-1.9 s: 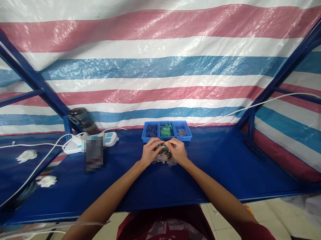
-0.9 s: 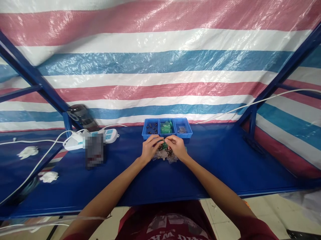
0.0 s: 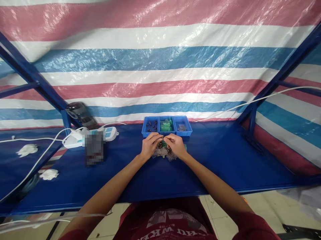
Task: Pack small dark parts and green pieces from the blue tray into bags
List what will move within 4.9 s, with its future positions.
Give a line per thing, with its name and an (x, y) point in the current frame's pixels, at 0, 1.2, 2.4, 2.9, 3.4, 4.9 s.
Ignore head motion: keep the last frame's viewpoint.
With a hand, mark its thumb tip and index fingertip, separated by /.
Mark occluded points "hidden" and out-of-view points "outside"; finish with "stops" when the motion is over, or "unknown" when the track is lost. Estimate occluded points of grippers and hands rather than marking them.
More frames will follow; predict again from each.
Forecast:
right hand: (165, 139)/(164, 141) (163, 140)/(162, 140) (168, 136)/(167, 135) (166, 137)/(167, 137) (169, 135)/(167, 135) (167, 137)/(165, 138)

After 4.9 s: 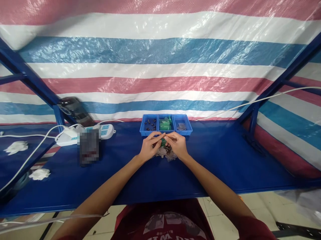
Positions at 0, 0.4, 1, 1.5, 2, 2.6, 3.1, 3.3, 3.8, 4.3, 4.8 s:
left hand: (161, 141)/(166, 134) (161, 141)/(166, 134) (161, 142)/(166, 134) (160, 141)/(165, 134) (161, 142)/(165, 134) (162, 143)/(166, 135) (158, 138)/(161, 128) (158, 139)/(161, 127) (160, 140)/(165, 132) (161, 141)/(165, 135) (159, 139)/(163, 137)
right hand: (166, 137)/(164, 137) (166, 136)/(165, 137) (166, 137)/(165, 138) (167, 135)/(166, 137) (166, 137)/(165, 136) (167, 137)/(165, 139) (172, 132)/(171, 133) (168, 136)/(167, 137) (167, 137)/(165, 138) (166, 138)/(165, 141) (171, 133)/(171, 134)

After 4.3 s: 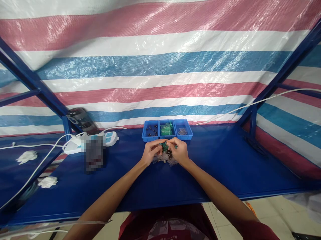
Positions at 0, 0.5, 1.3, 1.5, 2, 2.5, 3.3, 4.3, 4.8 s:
right hand: (168, 142)/(167, 145) (173, 138)/(172, 139) (167, 141)/(167, 142) (166, 143)/(165, 145) (165, 145)/(165, 145) (164, 144)/(166, 145) (170, 138)/(173, 147) (172, 136)/(168, 135) (171, 137)/(169, 136)

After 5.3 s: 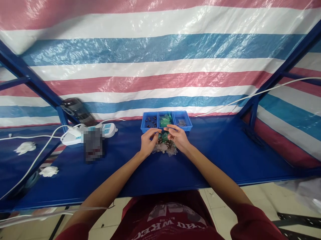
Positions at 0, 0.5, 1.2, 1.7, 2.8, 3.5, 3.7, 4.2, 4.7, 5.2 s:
left hand: (159, 134)/(162, 132) (158, 134)/(162, 133) (159, 134)/(162, 133) (158, 134)/(162, 133) (159, 135)/(162, 133) (159, 134)/(163, 133) (159, 135)/(162, 132) (163, 137)/(165, 133) stops
right hand: (169, 130)/(168, 127) (170, 128)/(168, 130) (173, 125)/(169, 130) (173, 125)/(169, 130) (171, 128)/(172, 129) (170, 129)/(169, 130) (168, 130)/(168, 129) (168, 129)/(172, 138) (167, 131)/(170, 141) (168, 132)/(171, 141)

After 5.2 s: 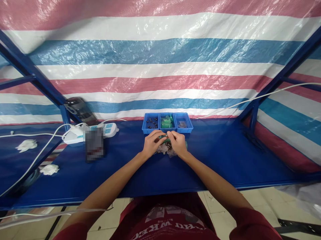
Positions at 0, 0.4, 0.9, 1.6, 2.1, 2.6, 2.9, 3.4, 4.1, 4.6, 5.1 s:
left hand: (165, 139)/(166, 135) (164, 137)/(164, 134) (162, 135)/(163, 135) (162, 135)/(164, 135) (162, 135)/(164, 134) (162, 135)/(164, 134) (161, 135)/(164, 134) (162, 136)/(164, 135) (162, 136)/(164, 135) (161, 135)/(163, 134) (160, 134)/(162, 132)
right hand: (169, 132)/(172, 141) (169, 132)/(168, 137) (167, 135)/(163, 133) (167, 135)/(166, 133) (168, 134)/(166, 132) (168, 134)/(165, 133) (167, 134)/(165, 132) (168, 135)/(164, 134) (168, 134)/(165, 139) (175, 125)/(168, 129) (174, 127)/(170, 129)

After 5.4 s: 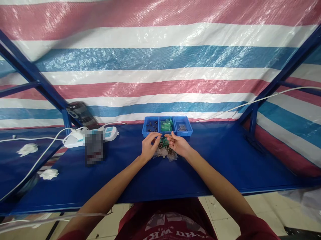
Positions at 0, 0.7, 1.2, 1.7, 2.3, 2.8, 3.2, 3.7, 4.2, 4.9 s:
right hand: (171, 131)/(166, 134) (169, 132)/(166, 136) (171, 131)/(171, 134) (174, 130)/(172, 132) (176, 127)/(173, 133) (176, 127)/(173, 133) (173, 130)/(172, 133) (173, 131)/(172, 132) (170, 133)/(170, 133) (166, 137)/(165, 138)

